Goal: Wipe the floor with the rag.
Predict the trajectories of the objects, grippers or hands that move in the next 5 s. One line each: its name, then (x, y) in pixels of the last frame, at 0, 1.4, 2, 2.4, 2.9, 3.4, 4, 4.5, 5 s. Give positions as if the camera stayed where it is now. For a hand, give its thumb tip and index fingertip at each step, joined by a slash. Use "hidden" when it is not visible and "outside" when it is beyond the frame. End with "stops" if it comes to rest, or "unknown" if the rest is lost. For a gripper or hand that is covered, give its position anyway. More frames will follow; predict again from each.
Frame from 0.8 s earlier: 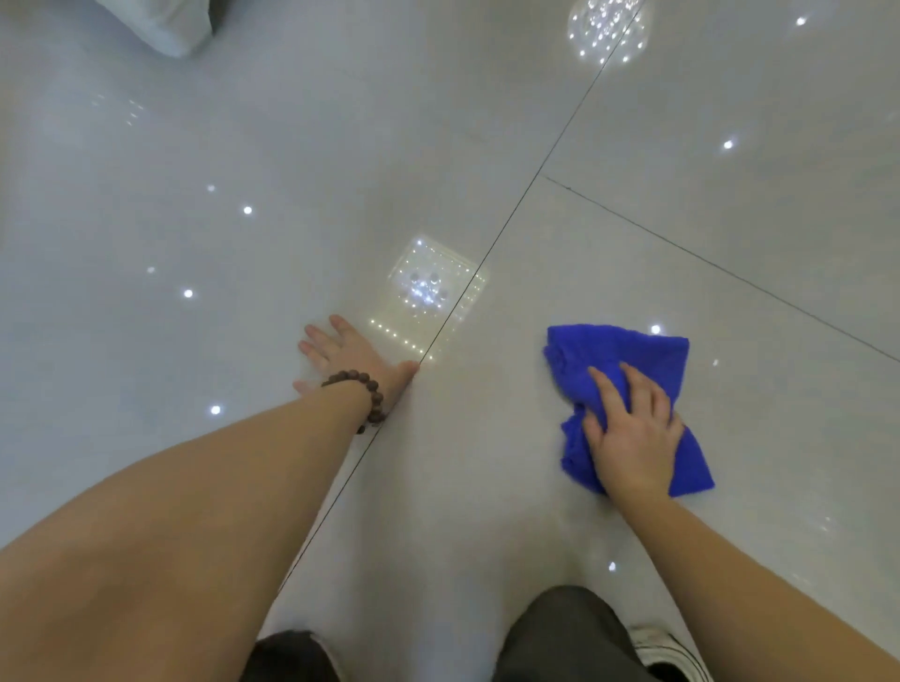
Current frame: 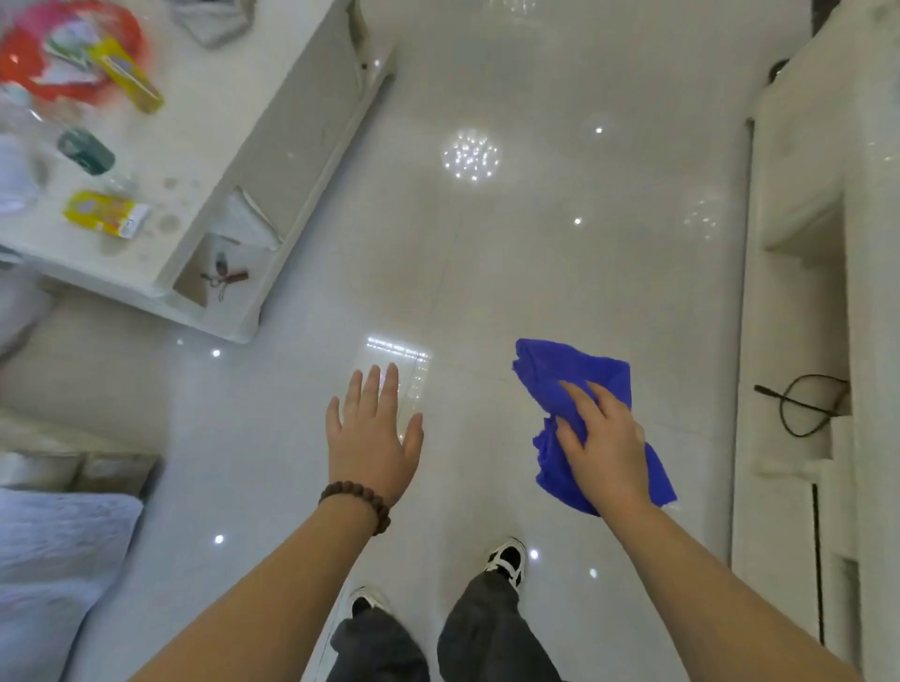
bright blue rag: (591, 425) outside outside outside outside outside outside outside outside
left hand: (415, 406)/(386, 361) outside outside outside outside outside outside outside outside
right hand: (562, 416)/(568, 383) outside outside outside outside outside outside outside outside

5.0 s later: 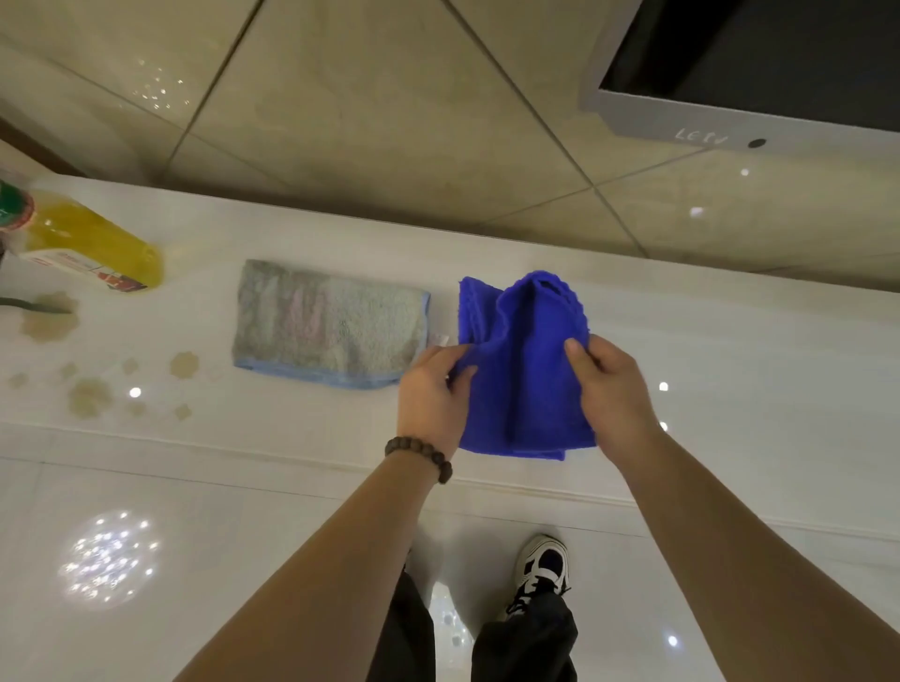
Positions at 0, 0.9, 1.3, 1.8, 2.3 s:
bright blue rag: (523, 368) (582, 378) (579, 383) (582, 385) (587, 368)
left hand: (465, 365)/(470, 344) (546, 419)/(522, 344) (548, 429)/(520, 352) (562, 404)/(538, 340) (564, 390)/(543, 323)
right hand: (570, 337)/(572, 370) (639, 395)/(629, 339) (705, 446)/(698, 439) (589, 406)/(603, 361) (609, 380)/(650, 335)

